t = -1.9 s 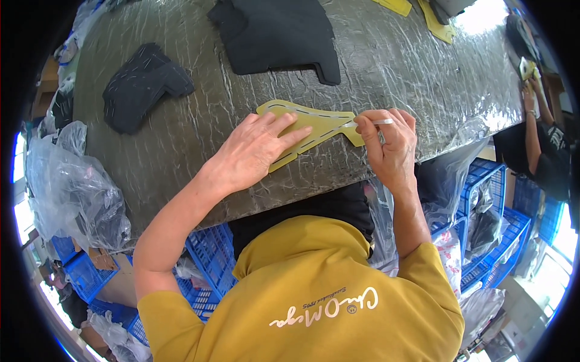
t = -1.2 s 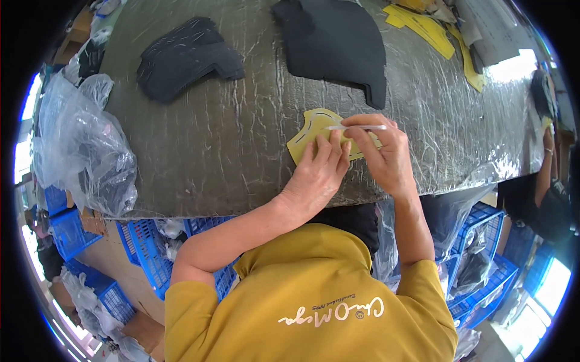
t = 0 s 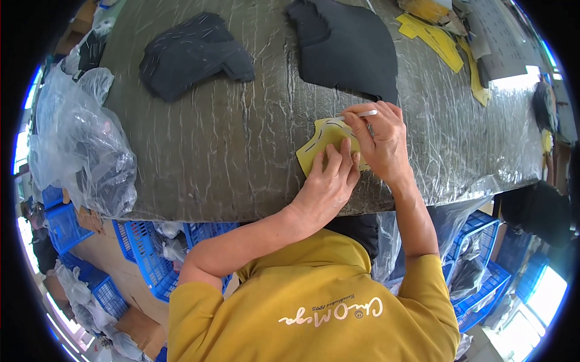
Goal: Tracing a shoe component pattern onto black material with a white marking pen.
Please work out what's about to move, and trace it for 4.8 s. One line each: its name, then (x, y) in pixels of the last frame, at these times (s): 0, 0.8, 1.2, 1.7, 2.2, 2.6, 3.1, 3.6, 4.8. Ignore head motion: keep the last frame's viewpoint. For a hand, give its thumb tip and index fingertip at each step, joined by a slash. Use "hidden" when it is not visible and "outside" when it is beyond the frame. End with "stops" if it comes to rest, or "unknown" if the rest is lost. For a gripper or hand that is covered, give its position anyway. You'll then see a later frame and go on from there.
yellow slotted pattern template: (333, 141) (333, 141) (333, 141) (333, 141) (333, 141) (334, 145) (431, 108) (422, 111) (346, 151)
white marking pen: (355, 115) (377, 136) (388, 145) (405, 154) (414, 158) (398, 150) (450, 152) (451, 152) (419, 162)
black shoe material piece: hidden hidden hidden hidden hidden hidden (343, 148) (282, 118) (198, 64)
left hand: (340, 179)/(349, 156) (335, 177)/(348, 152) (329, 176)/(348, 151) (331, 175)/(345, 154) (325, 174)/(347, 150) (332, 174)/(346, 152) (300, 163)/(299, 134) (226, 129)/(214, 113) (290, 176)/(296, 144)
right hand: (348, 116)/(348, 117) (371, 131)/(370, 131) (382, 141)/(382, 140) (398, 150)/(400, 150) (411, 154)/(410, 154) (404, 156)/(402, 145) (446, 156)/(442, 147) (447, 157)/(442, 147) (406, 160)/(406, 155)

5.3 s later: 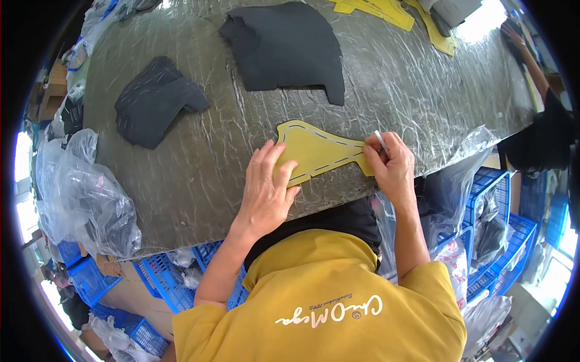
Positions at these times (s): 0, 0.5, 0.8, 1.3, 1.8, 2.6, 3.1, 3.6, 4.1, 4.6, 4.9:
yellow slotted pattern template: (315, 152) (315, 153) (314, 152) (314, 134) stops
white marking pen: (382, 143) (372, 161) (376, 160) (373, 144) (375, 144) (373, 144) (374, 145) (387, 134) (315, 163) (350, 145) (363, 140)
left hand: (291, 186)/(293, 162) (287, 187)/(293, 164) (287, 187)/(294, 167) (285, 173)/(307, 154) (291, 174)/(308, 157) (285, 165)/(308, 141) (286, 155)/(315, 134) (288, 151)/(317, 130) (295, 152)/(320, 131) (293, 150)/(319, 131) (291, 150)/(319, 131)
right hand: (366, 147)/(369, 142) (361, 175)/(371, 155) (365, 176)/(369, 154) (367, 156)/(369, 137) (370, 154)/(368, 139) (368, 155)/(367, 137) (367, 154)/(368, 138) (370, 136)/(365, 134) (307, 164)/(307, 158) (339, 145)/(341, 143) (351, 138)/(352, 138)

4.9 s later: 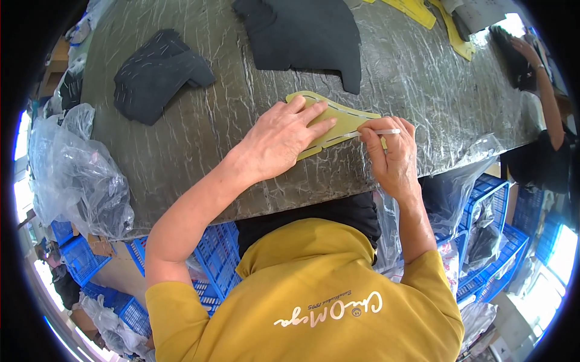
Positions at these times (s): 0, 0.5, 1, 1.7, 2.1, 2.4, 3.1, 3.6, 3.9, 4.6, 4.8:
white marking pen: (375, 132) (381, 129) (407, 121) (314, 103) (306, 104) (319, 86) (342, 89) (358, 99) (370, 106) (387, 112) (390, 114)
left hand: (298, 135)/(330, 119) (298, 134)/(329, 119) (306, 143)/(330, 119) (325, 152)/(328, 126) (327, 153)/(332, 127) (326, 153)/(332, 129) (320, 152)/(331, 123) (316, 151)/(328, 121) (314, 151)/(328, 121) (309, 150)/(327, 120) (308, 150)/(327, 120)
right hand: (363, 129)/(364, 129) (373, 126)/(373, 125) (398, 116)/(396, 118) (309, 105)/(307, 105) (300, 108)/(303, 107) (311, 87)/(312, 89) (334, 89)/(332, 88) (350, 95)/(348, 96) (361, 103)/(359, 103) (379, 109)/(376, 109) (382, 111)/(380, 111)

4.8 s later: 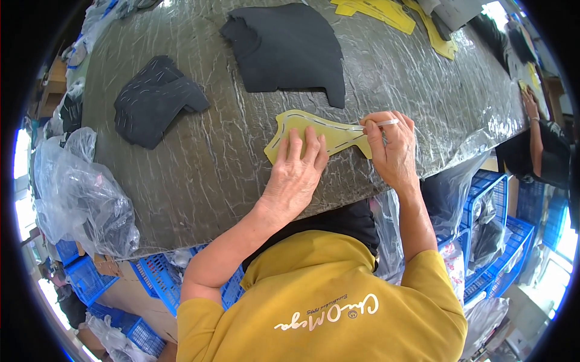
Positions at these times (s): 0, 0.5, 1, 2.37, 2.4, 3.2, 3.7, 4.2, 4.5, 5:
yellow slotted pattern template: (312, 136) (312, 136) (304, 136) (401, 73) (401, 72) (365, 107) (334, 152) (325, 154) (324, 158) (318, 143)
white marking pen: (376, 124) (386, 127) (362, 127) (436, 115) (437, 114) (428, 123) (395, 137) (384, 146) (406, 153) (443, 176)
black shoe material piece: (292, 55) (292, 55) (292, 55) (292, 55) (292, 55) (324, 158) (333, 152) stops
right hand: (368, 122)/(366, 122) (379, 123)/(376, 124) (364, 136)/(365, 122) (431, 121)/(427, 107) (432, 122)/(428, 108) (417, 132)/(411, 120) (379, 150)/(379, 142) (369, 156)/(371, 145) (405, 142)/(390, 136) (458, 161)/(449, 147)

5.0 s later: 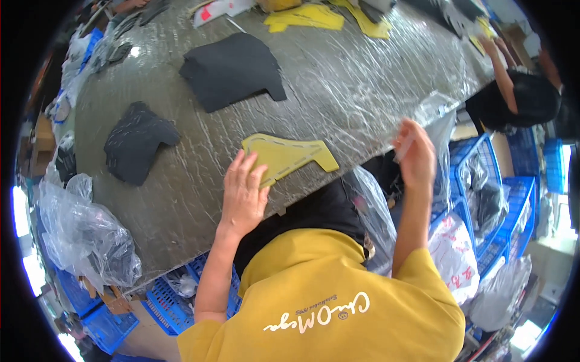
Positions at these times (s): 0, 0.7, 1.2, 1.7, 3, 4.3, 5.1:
white marking pen: (236, 24) (242, 21) (232, 18) (274, 167) (413, 110) (320, 138) (341, 151)
left hand: (263, 188)/(263, 165) (280, 180)/(271, 158) (264, 172)/(246, 147) (255, 175)/(255, 169) (347, 209)/(359, 212) (260, 185)/(257, 167) (270, 194)/(271, 177)
right hand: (413, 128)/(402, 119) (252, 25)/(259, 22) (261, 27)/(261, 27) (303, 161)/(301, 155) (413, 109)/(414, 110) (321, 153)/(311, 133) (332, 155)/(329, 139)

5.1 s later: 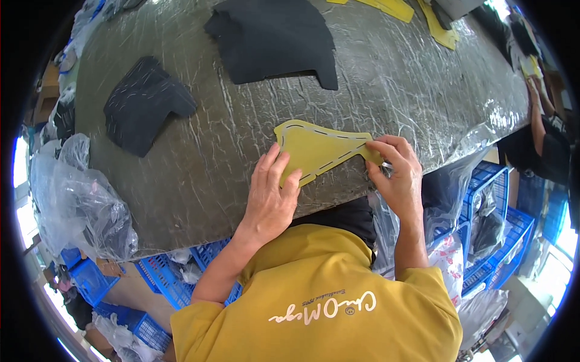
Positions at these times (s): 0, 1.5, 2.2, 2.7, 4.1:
white marking pen: (384, 165) (381, 158) (383, 154) (332, 175) (343, 161)
left hand: (292, 187)/(298, 172) (286, 185)/(307, 161) (283, 168)/(314, 145) (288, 169)/(324, 144) (288, 165)/(319, 143)
right hand: (370, 162)/(372, 144) (366, 154)/(363, 140) (367, 153)/(364, 139) (320, 175)/(324, 174) (333, 156)/(334, 156)

